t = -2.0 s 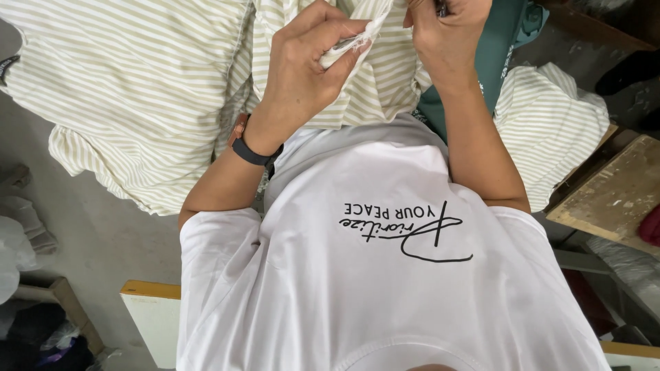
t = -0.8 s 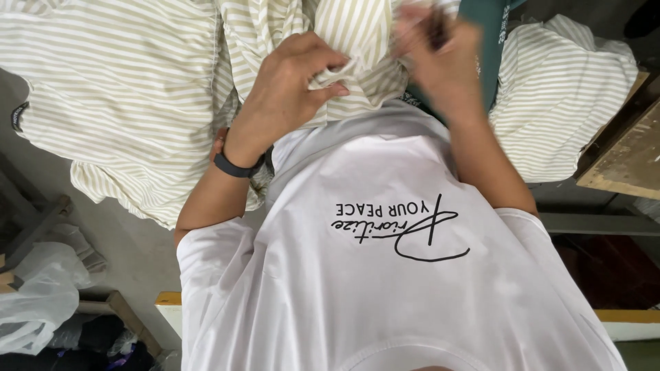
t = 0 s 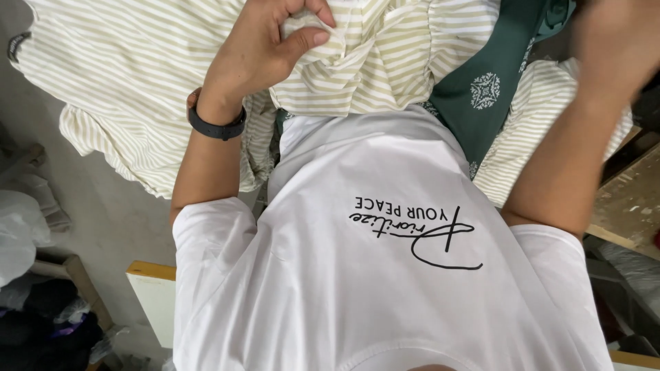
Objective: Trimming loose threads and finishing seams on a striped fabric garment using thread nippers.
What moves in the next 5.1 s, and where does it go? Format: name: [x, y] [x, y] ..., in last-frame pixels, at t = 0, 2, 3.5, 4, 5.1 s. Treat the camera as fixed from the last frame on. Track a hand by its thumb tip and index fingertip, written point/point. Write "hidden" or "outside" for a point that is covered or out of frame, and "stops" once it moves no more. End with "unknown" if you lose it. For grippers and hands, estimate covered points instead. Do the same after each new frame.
beige and white striped garment: [371, 52] [380, 9] [392, 56] [386, 62] [375, 70]
right hand: [417, 26]/[426, 27] [372, 112]/[427, 99] [422, 40]/[433, 42] [408, 61]/[429, 51] [397, 39]/[401, 39]

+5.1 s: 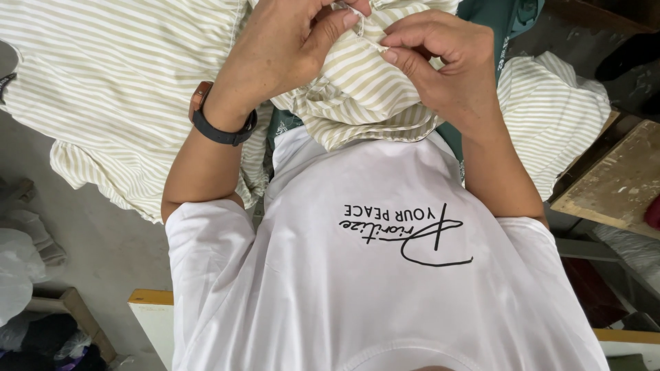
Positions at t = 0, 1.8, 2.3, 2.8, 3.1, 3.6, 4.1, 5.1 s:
beige and white striped garment: [363, 77] [371, 70] [370, 66] [363, 62] [374, 63] [391, 71] [385, 64] [377, 59]
left hand: [353, 16]/[364, 13] outside unknown
right hand: [381, 46]/[385, 46] [426, 34]/[433, 40] [441, 41]/[459, 36] [441, 18]/[440, 18] [458, 35]/[457, 38] [452, 62]/[464, 35] outside/[425, 17] outside/[421, 8]

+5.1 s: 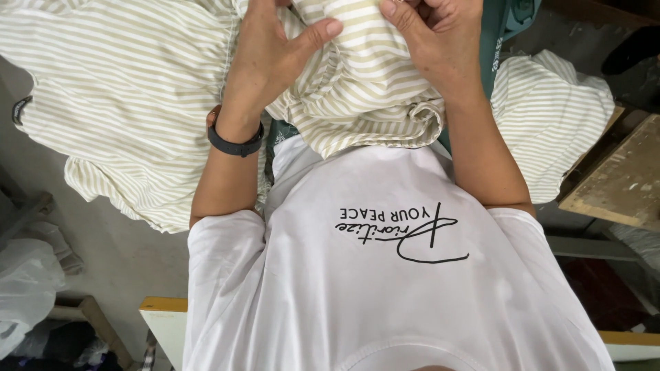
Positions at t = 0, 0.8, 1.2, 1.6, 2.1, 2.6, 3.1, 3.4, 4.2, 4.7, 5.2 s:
beige and white striped garment: [361, 70] [348, 61] [346, 67] [298, 80] [298, 94] [303, 79] [300, 82] [304, 80] [305, 73] [296, 73] [286, 79]
left hand: [337, 25]/outside [317, 32]/[327, 21] [321, 46]/[328, 30] [237, 87]/[241, 93] [219, 105]/[226, 108] [245, 64]/[231, 62] [244, 72]/[238, 66] [293, 64]/[288, 51] [285, 95]/[287, 94] [288, 102]/[284, 98] [273, 103]/[275, 98]
right hand: outside/[400, 19] outside/[383, 3] outside/[381, 5] [287, 36]/[313, 41] [278, 71]/[297, 58] [318, 27]/[340, 32] [313, 32]/[333, 41] [299, 48]/[316, 60] [304, 91]/[305, 86] [297, 94]/[298, 95] [292, 98]/[298, 97]

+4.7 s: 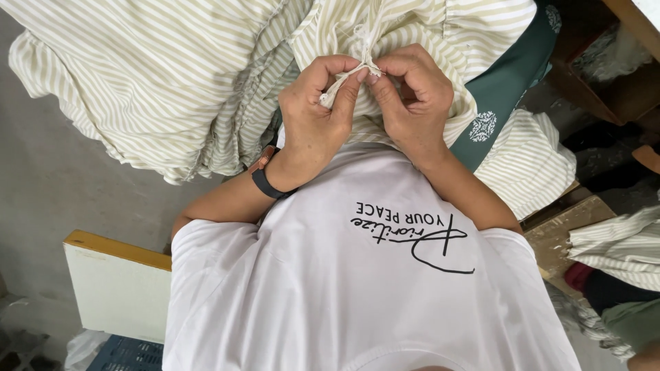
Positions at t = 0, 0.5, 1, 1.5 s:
left hand: [361, 73]/[356, 67] [349, 68]/[352, 64] [349, 68]/[351, 65] [348, 57]/[357, 49]
right hand: [371, 69]/[372, 70] [363, 70]/[367, 72] [377, 62]/[389, 75] [367, 68]/[377, 61]

